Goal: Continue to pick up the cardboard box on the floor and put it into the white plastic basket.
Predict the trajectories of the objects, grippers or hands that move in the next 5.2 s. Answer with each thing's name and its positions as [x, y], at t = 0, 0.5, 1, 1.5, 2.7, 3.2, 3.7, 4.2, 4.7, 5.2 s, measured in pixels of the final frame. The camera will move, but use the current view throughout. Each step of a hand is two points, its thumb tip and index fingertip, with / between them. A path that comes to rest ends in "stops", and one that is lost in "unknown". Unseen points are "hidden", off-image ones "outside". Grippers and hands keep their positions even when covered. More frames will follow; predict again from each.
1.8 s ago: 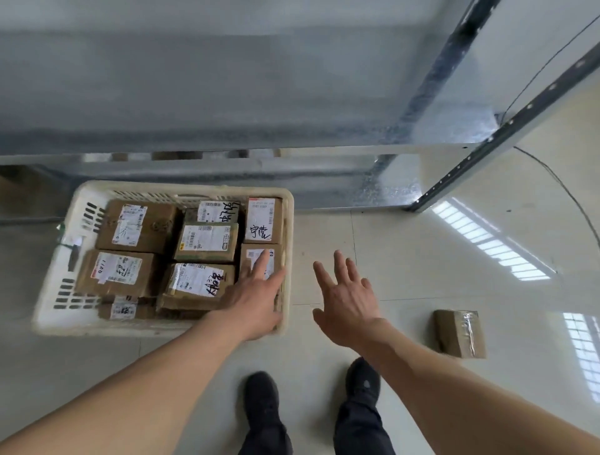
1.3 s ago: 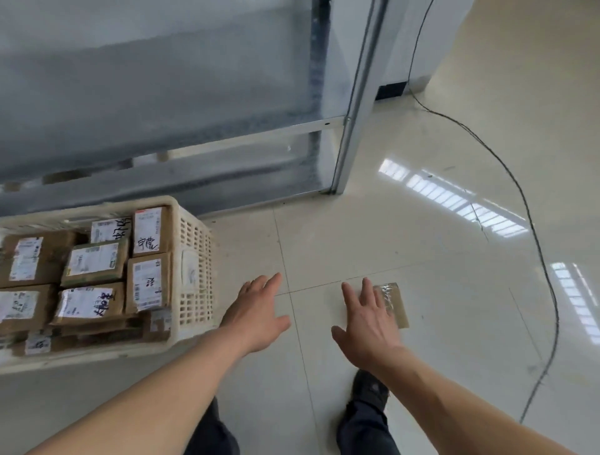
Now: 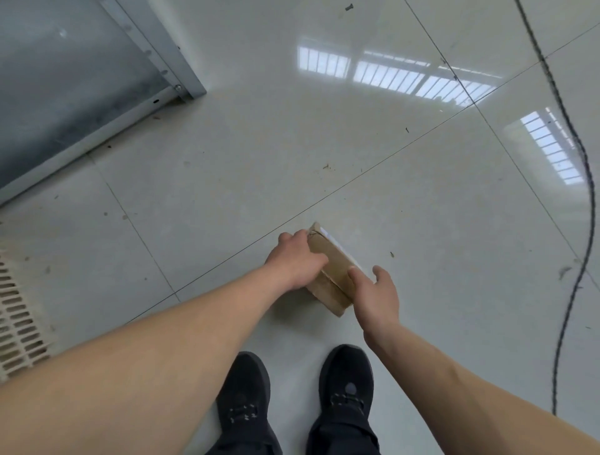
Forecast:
small cardboard box with blue-marked white label: [332, 269] [281, 252] outside hidden hidden outside outside outside outside outside
left hand: [321, 257]/[310, 246] [194, 231]/[209, 253] unknown
right hand: [354, 269]/[376, 265] [342, 251]/[340, 235] unknown

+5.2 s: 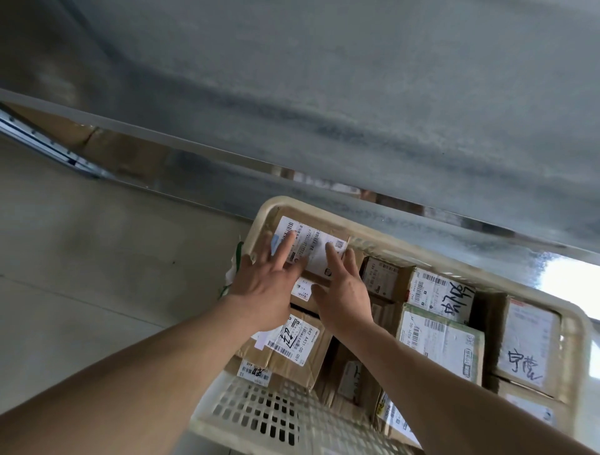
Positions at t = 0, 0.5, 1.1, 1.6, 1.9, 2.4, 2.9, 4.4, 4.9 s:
small cardboard box with blue-marked white label: [307, 247] [310, 248] [309, 250] [310, 291] [324, 345] [345, 400] [332, 418] [341, 419] [341, 421]
cardboard box with label marked 1100: [286, 343] [286, 343] [286, 343] [286, 343] [286, 343] [286, 343] [286, 343] [279, 355] [283, 338]
left hand: [273, 294]/[307, 247] [274, 305]/[308, 252] [287, 287]/[287, 253] [280, 291]/[283, 287] [293, 341]/[283, 307] [314, 420]/[318, 421] [290, 428]/[296, 421] [335, 420]/[328, 395] [315, 364]/[305, 355]
right hand: [317, 285]/[325, 237] [327, 309]/[333, 242] [325, 303]/[333, 264] [339, 309]/[341, 286] [352, 338]/[354, 316] [371, 371]/[345, 354] [360, 372]/[353, 381] [350, 389]/[340, 346] [356, 392]/[338, 346]

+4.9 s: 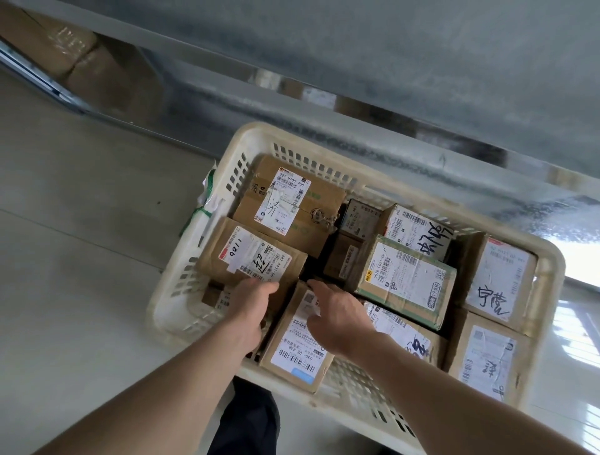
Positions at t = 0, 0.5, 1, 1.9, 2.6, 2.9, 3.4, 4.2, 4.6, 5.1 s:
small cardboard box with blue-marked white label: [302, 338] [306, 339] [301, 330] [304, 325] [304, 319] [305, 318] [307, 319] [310, 318] [310, 318] [321, 300]
left hand: [282, 286]/[275, 282] [299, 335]/[301, 321] [291, 353]/[289, 310] [298, 350]/[279, 319] [289, 346]/[283, 326] [292, 346]/[288, 331] [298, 346]/[294, 327] [299, 340]/[290, 316] [295, 340]/[290, 318] [314, 318]/[291, 304]
right hand: [319, 312]/[307, 273] [308, 291]/[311, 281] [313, 322]/[307, 273] [299, 339]/[313, 268] [335, 327]/[315, 274] [334, 326]/[313, 270] [343, 323]/[312, 267] [344, 308]/[323, 269] [336, 305]/[324, 284] [352, 274]/[332, 256]

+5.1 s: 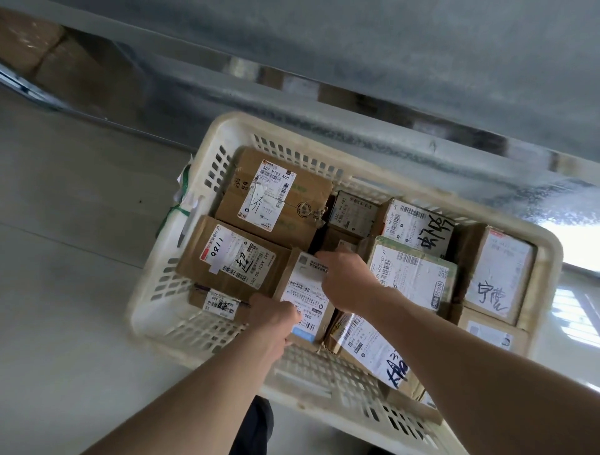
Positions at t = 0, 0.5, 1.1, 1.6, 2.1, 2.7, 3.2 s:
small cardboard box with blue-marked white label: [306, 298] [304, 302] [305, 295] [310, 294] [309, 295] [314, 290] [323, 292]
left hand: [299, 317]/[275, 303] [281, 328]/[276, 306] [285, 311]/[270, 293] [281, 316]/[264, 289] [300, 316]/[270, 287] [328, 321]/[307, 258] [343, 328]/[324, 256]
right hand: [336, 270]/[316, 252] [331, 278]/[316, 266] [323, 288]/[311, 241] [375, 368]/[342, 301] [371, 355]/[340, 305] [403, 390]/[388, 310] [397, 390]/[402, 300]

